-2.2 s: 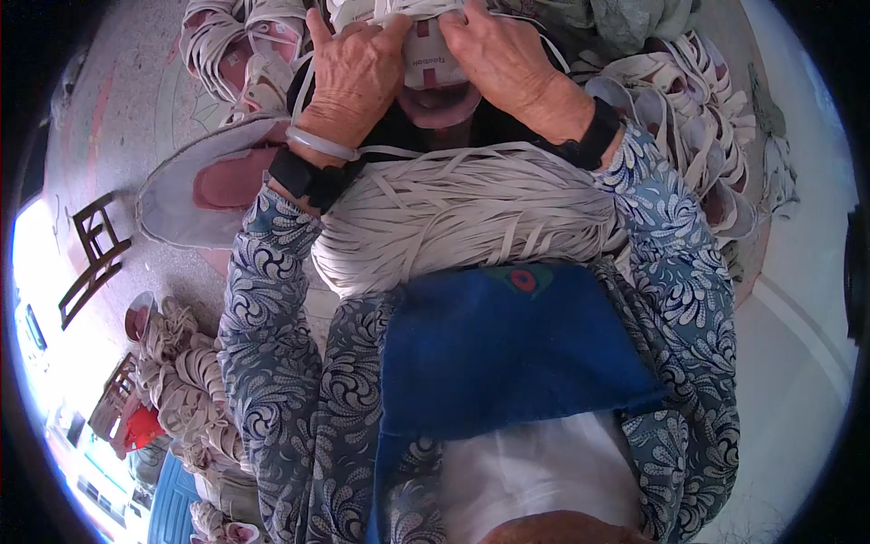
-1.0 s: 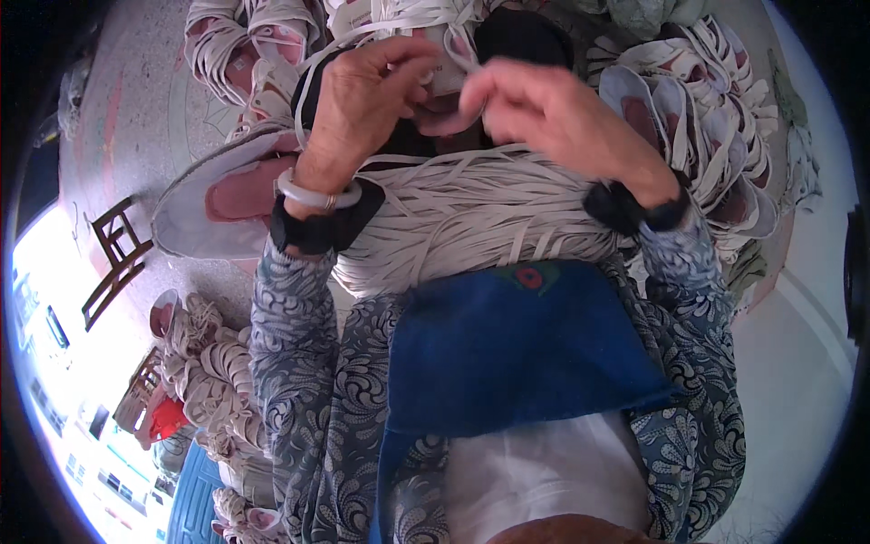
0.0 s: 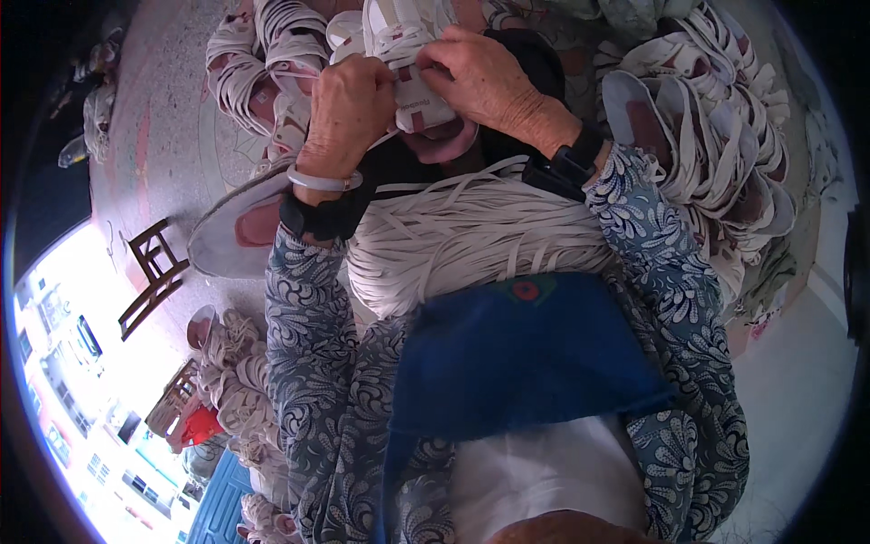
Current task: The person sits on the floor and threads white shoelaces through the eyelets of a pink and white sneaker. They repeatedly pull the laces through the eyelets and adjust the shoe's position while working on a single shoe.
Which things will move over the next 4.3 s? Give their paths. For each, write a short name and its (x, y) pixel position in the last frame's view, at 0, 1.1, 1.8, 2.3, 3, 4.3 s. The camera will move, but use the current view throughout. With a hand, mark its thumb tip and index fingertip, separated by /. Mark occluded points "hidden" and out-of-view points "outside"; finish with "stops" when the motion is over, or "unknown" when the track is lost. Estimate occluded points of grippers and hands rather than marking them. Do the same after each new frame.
pink and white sneaker: (421, 71) (412, 63) (411, 80) (409, 85) (412, 82) (413, 91)
white shoelace: (404, 52) (453, 77) (397, 69) (389, 59) (400, 51) (396, 78)
left hand: (391, 78)/(392, 70) (453, 106)/(461, 87) (393, 92)/(401, 92) (393, 74)/(385, 65) (392, 83)/(396, 72) (110, 253)/(107, 269)
right hand: (424, 72)/(429, 66) (485, 61)/(474, 55) (423, 71)/(428, 61) (423, 75)/(416, 60) (431, 73)/(420, 50) (469, 167)/(476, 163)

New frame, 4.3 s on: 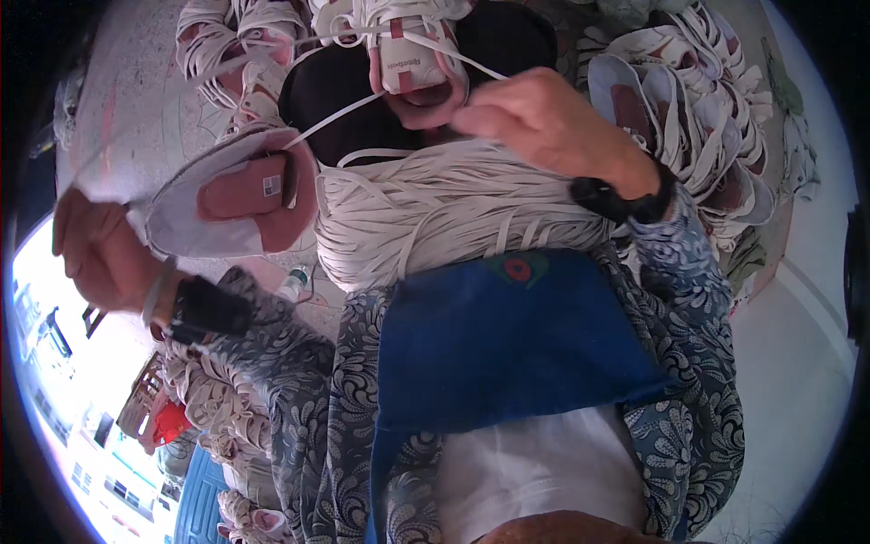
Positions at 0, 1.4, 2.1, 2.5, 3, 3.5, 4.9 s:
pink and white sneaker: (408, 48) (403, 35) (407, 47) (404, 46) (413, 42) (407, 22) (409, 41)
white shoelace: (394, 30) (391, 10) (403, 31) (398, 30) (411, 32) (417, 26) (405, 24)
left hand: (65, 235)/(62, 253) (390, 27)/(377, 23) (364, 40)/(356, 36) (364, 25)/(354, 40) (381, 36)/(372, 32) (370, 41)/(363, 38) (364, 31)/(344, 36)
right hand: (464, 131)/(469, 129) (420, 16)/(429, 12) (446, 16)/(470, 21) (438, 33)/(449, 30) (474, 39)/(481, 31) (486, 28)/(482, 21) (514, 29)/(499, 23)

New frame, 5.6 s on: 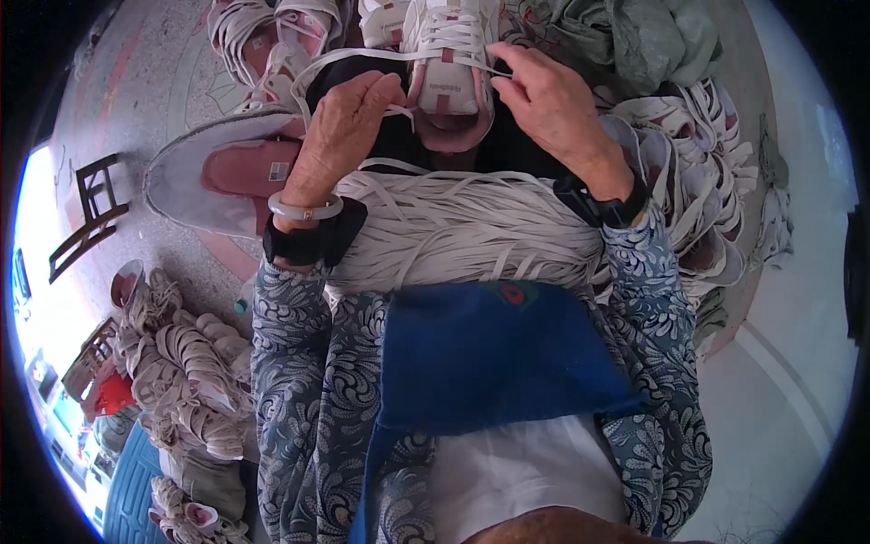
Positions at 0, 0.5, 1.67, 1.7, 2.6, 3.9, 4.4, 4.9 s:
left hand: (396, 82)/(398, 96) (381, 75)/(388, 60) (393, 64)/(387, 60) (394, 62)/(389, 57) (404, 57)/(397, 55) (400, 63)/(410, 51) (413, 62)/(423, 50) (409, 62)/(416, 49)
right hand: (499, 80)/(494, 65) (539, 63)/(531, 60) (569, 116)/(569, 108) (569, 118)/(569, 109) (509, 97)/(507, 88) (479, 84)/(483, 75) (491, 81)/(502, 79) (492, 60)/(514, 71)

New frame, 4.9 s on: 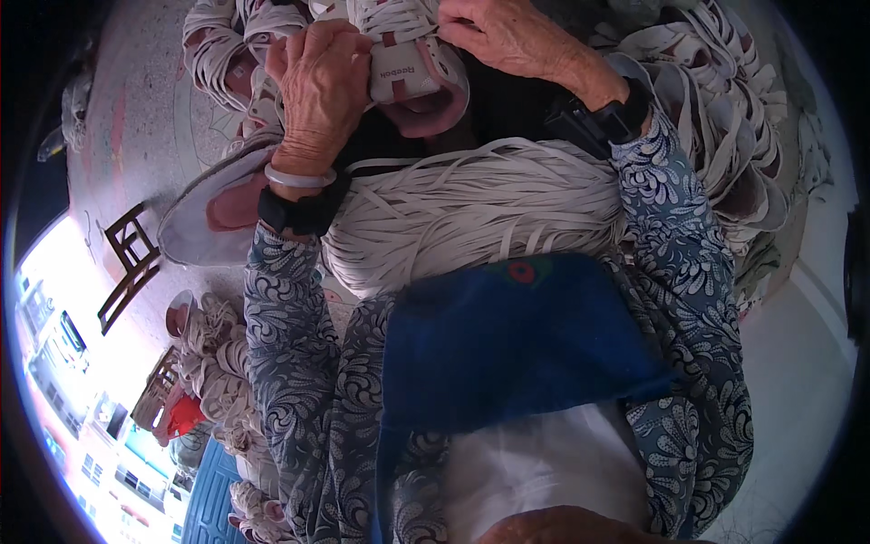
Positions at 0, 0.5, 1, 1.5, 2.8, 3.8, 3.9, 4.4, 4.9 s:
white shoelace: (397, 27) (386, 36) (404, 25) (405, 18) (356, 99) (422, 59) (422, 60) (418, 79) (407, 73)
left hand: (364, 56)/(366, 41) (428, 87)/(426, 88) (411, 51)/(403, 35) (419, 38)/(408, 26) (365, 93)/(410, 93) (372, 39)/(358, 33) (372, 38)/(359, 29) (362, 94)/(386, 102) (414, 108)/(437, 116)
right hand: (445, 27)/(475, 31) (433, 25)/(452, 27) (429, 69)/(444, 36) (451, 38)/(453, 33) (361, 357)/(358, 331) (403, 102)/(383, 115) (406, 107)/(386, 123) (395, 176)/(405, 172) (441, 93)/(461, 64)

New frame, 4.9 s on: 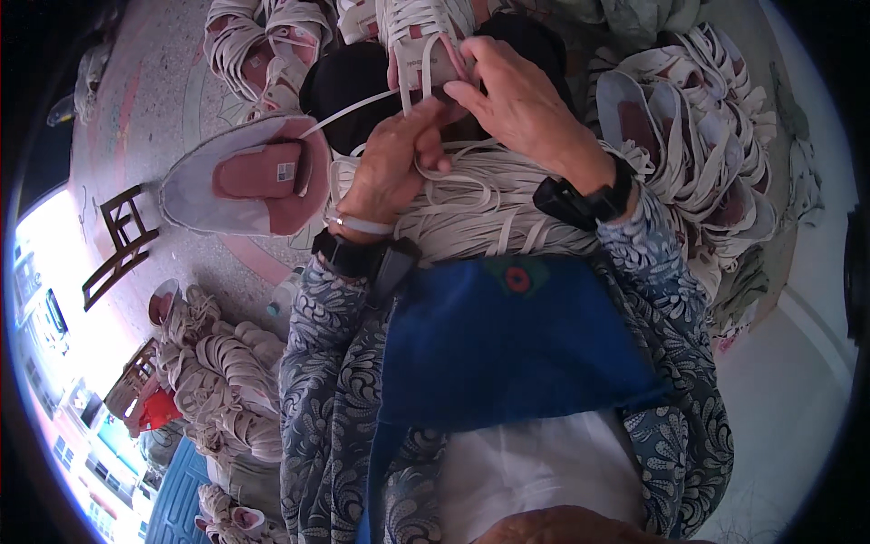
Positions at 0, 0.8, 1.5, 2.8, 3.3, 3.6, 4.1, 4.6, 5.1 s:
pink and white sneaker: (426, 44) (425, 43) (418, 43) (418, 43) (418, 43) (418, 43) (414, 48) (393, 47) (420, 46)
white shoelace: (424, 68) (410, 68) (400, 63) (416, 28) (413, 27) (422, 28) (423, 29) (417, 31) (424, 29)
left hand: (427, 100)/(447, 110) (398, 116)/(389, 95) (369, 124)/(390, 133) (362, 74)/(372, 75) (367, 54)/(363, 49) (372, 54)/(374, 45) (385, 57)/(377, 53) (381, 46)/(369, 46) (385, 61)/(382, 46)
right hand: (455, 87)/(474, 63) (464, 80)/(463, 75) (426, 48)/(405, 49) (485, 17)/(476, 5) (464, 18)/(479, 19) (509, 34)/(502, 16) (514, 68)/(511, 64) (503, 69)/(506, 62) (480, 28)/(481, 22)

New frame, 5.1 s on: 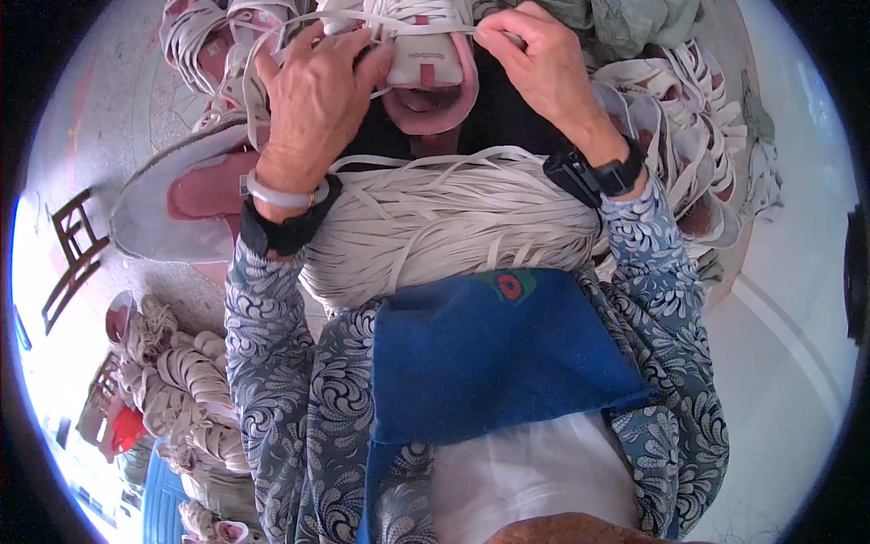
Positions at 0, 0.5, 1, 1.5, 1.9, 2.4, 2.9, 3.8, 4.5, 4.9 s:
pink and white sneaker: (424, 48) (425, 46) (426, 51) (421, 41) (422, 29) (428, 18) (442, 35) stops
white shoelace: (424, 26) (420, 24) (413, 27) (411, 11) (417, 3) (423, 9) (437, 81) (432, 85) (426, 47) (419, 27)
left hand: (374, 58)/(371, 40) (373, 55)/(372, 38) (382, 54)/(395, 38) (365, 44)/(378, 28) (375, 40)/(381, 27) (373, 47)/(375, 29) (449, 155)/(452, 144) (424, 92)/(432, 95) (292, 78)/(327, 80) outside
right hand: (488, 33)/(489, 26) (476, 41)/(497, 50) (468, 38)/(488, 23) (466, 38)/(468, 37) (445, 44)/(452, 35) (395, 86)/(391, 69) (480, 90)/(457, 85) (395, 287)/(386, 273) (505, 66)/(469, 88) (534, 22)/(517, 12)

